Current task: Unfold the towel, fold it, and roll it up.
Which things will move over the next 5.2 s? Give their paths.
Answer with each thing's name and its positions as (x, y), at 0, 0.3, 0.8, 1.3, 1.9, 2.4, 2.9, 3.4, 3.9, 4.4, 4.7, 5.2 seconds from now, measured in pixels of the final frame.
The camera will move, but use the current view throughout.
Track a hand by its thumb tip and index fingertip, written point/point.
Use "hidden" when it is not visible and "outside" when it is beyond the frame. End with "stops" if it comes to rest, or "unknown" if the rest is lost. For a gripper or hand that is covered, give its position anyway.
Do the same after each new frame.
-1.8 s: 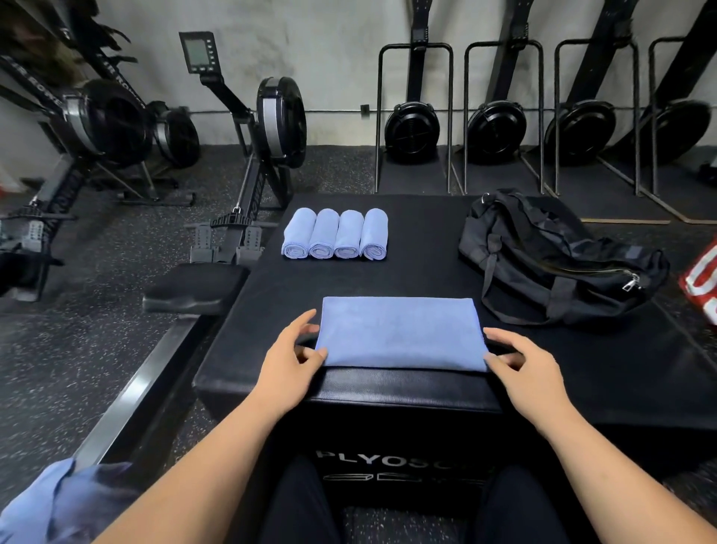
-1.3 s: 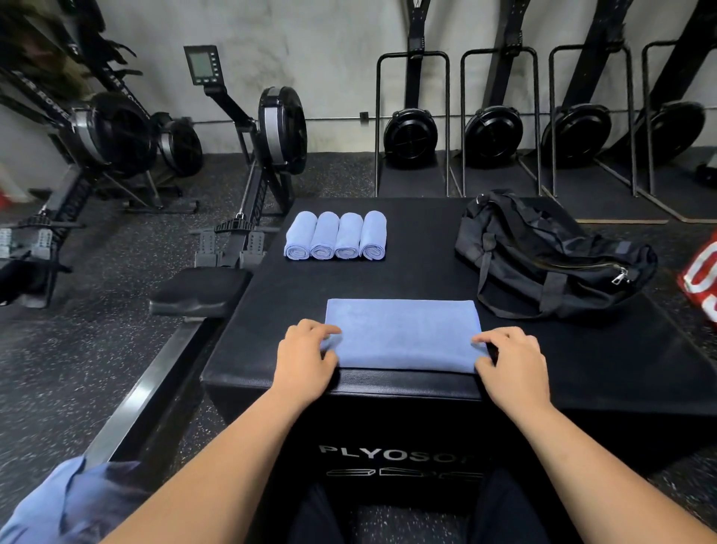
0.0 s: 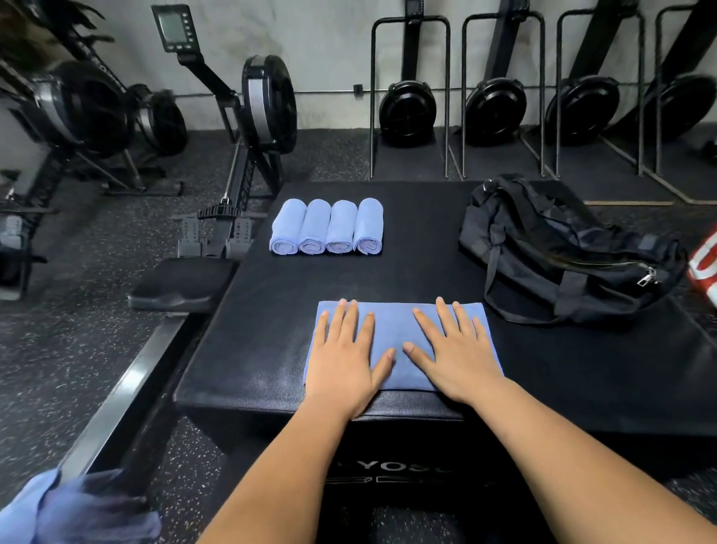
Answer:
light blue towel: (402, 344) (409, 339) (423, 330) (412, 321) (414, 329) (416, 335) (416, 329) (414, 327) (413, 324) stops
left hand: (391, 349)/(367, 314) (386, 350)/(366, 323) (380, 343)/(368, 313) (385, 352)/(382, 318) (377, 370)/(384, 340) (388, 395)/(386, 365) (390, 402)/(383, 374) (372, 372)/(373, 368) (370, 363)/(365, 375) (369, 365)/(372, 363) (376, 378)/(375, 361) (369, 366)/(368, 356)
right hand: (409, 343)/(420, 306) (393, 345)/(395, 312) (402, 335)/(401, 306) (401, 333)/(411, 304) (445, 382)/(441, 339) (457, 405)/(459, 386) (455, 384)/(461, 375) (446, 403)/(457, 379) (463, 361)/(469, 374) (465, 367)/(469, 366) (455, 383)/(465, 369) (465, 371)/(467, 360)

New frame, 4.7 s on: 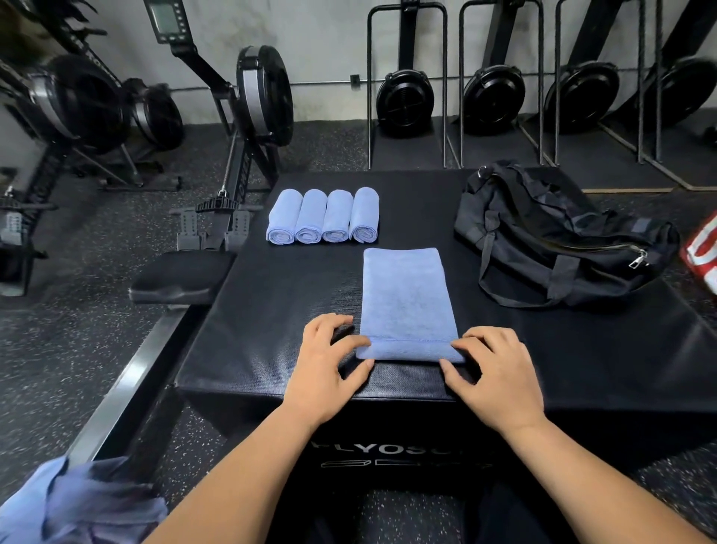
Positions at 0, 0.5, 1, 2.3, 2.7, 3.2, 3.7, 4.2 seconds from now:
light blue towel: (407, 307) (406, 303) (407, 314) (407, 321) (407, 320) (408, 314) (407, 333) (407, 324)
left hand: (371, 360)/(369, 344) (363, 349)/(363, 340) (362, 341)/(356, 346) (363, 341)/(358, 352) (364, 342)/(362, 334) (368, 345)/(362, 321) (364, 342)/(359, 348) (373, 345)/(363, 321)
right hand: (448, 364)/(458, 350) (458, 353)/(460, 342) (454, 346)/(462, 353) (456, 346)/(462, 354) (457, 349)/(458, 342) (453, 351)/(456, 324) (454, 340)/(458, 343) (443, 350)/(447, 323)

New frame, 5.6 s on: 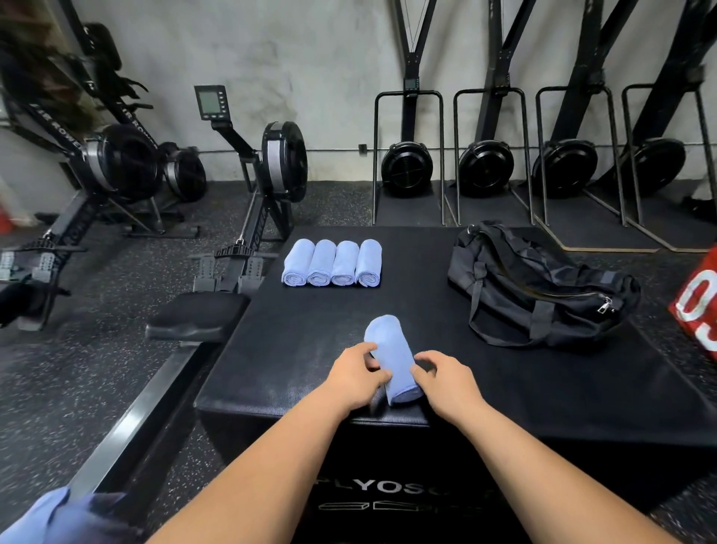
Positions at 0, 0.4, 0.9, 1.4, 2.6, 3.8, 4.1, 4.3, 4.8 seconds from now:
light blue towel: (393, 357) (398, 351) (399, 320) (402, 283) (391, 262) stops
left hand: (389, 375)/(374, 346) (390, 386)/(385, 348) (389, 343)/(388, 321) (396, 303)/(392, 284) (364, 288)/(365, 258) (134, 422)/(106, 389) (79, 494)/(52, 470) outside/(33, 529) outside
right hand: (416, 368)/(414, 360) (396, 392)/(401, 350) (401, 350)/(403, 320) (403, 303)/(405, 281) (392, 284)/(389, 259) (140, 406)/(152, 358) (77, 472)/(94, 419) (53, 519)/(72, 465) outside/(60, 538)

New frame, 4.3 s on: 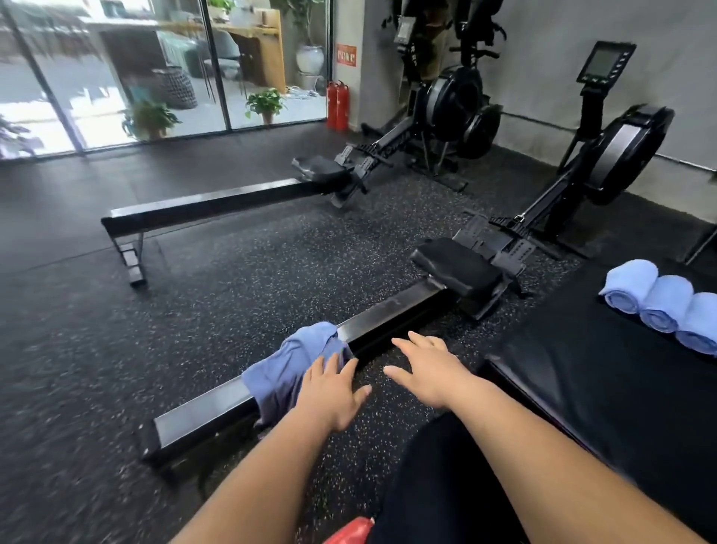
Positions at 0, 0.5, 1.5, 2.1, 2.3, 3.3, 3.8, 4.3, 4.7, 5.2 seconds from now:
light blue towel: (291, 367) (291, 367) (302, 359) (301, 366) (303, 356) (384, 327) (535, 283) outside (698, 466) outside
left hand: (369, 383)/(352, 355) (327, 410)/(311, 383) (294, 387)/(295, 364) (290, 369)/(285, 348) (285, 356)/(280, 335) (386, 281)/(378, 279) (575, 202)/(573, 204) outside outside outside
right hand: (385, 366)/(396, 336) (342, 394)/(350, 369) (304, 376)/(310, 358) (317, 327)/(307, 319) (315, 312)/(298, 305) (468, 245)/(437, 230) outside/(696, 195) outside outside outside

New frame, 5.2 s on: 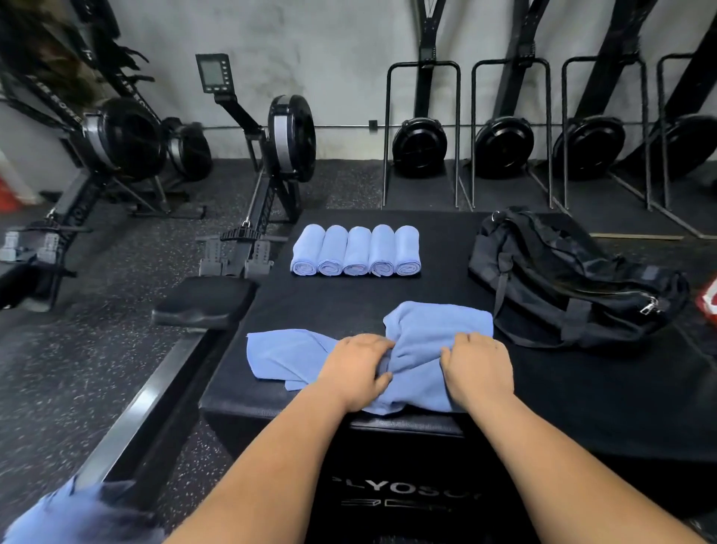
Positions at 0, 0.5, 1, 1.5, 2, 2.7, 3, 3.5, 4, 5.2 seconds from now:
light blue towel: (398, 359) (401, 356) (395, 354) (392, 347) (393, 345) (393, 345) (394, 349) (387, 343) (401, 350) (407, 365)
left hand: (390, 373)/(391, 344) (402, 363)/(398, 343) (383, 321)/(374, 310) (376, 326)/(366, 311) (380, 325)/(371, 320) (361, 308)/(366, 309) (380, 325)/(368, 310) (354, 319)/(354, 304) (358, 387)/(360, 360) (383, 392)/(373, 376)
right hand: (451, 347)/(460, 350) (447, 349)/(452, 339) (422, 341)/(425, 317) (417, 337)/(421, 310) (420, 329)/(426, 308) (421, 329)/(427, 311) (421, 331)/(427, 309) (419, 328)/(430, 321) (435, 379)/(432, 370) (431, 402)/(432, 394)

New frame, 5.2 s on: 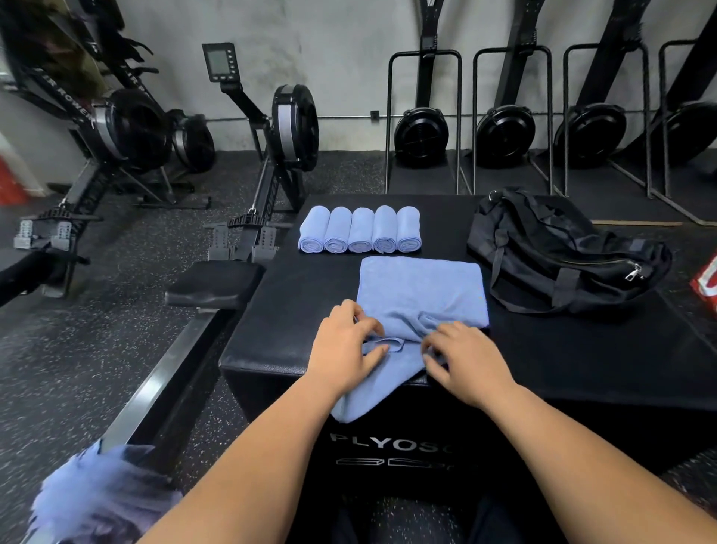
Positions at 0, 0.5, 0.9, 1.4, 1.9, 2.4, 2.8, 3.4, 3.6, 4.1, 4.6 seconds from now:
light blue towel: (408, 325) (416, 324) (416, 328) (415, 332) (416, 326) (417, 324) (421, 312) stops
left hand: (386, 349)/(377, 336) (376, 314)/(369, 322) (385, 376)/(382, 361) (371, 341)/(363, 346) (368, 357)/(376, 357) (378, 363)/(369, 363) (356, 348)/(356, 337) (358, 367)/(356, 353) (350, 345)/(351, 342) (347, 295)/(349, 292) (369, 315)/(369, 305)
right hand: (429, 358)/(431, 352) (462, 327)/(469, 329) (438, 371)/(441, 356) (447, 344)/(457, 348) (441, 363)/(451, 362) (444, 361)/(457, 364) (490, 352)/(489, 340) (471, 340)/(477, 324) (474, 342)/(479, 333) (498, 303)/(495, 299) (472, 328)/(472, 311)

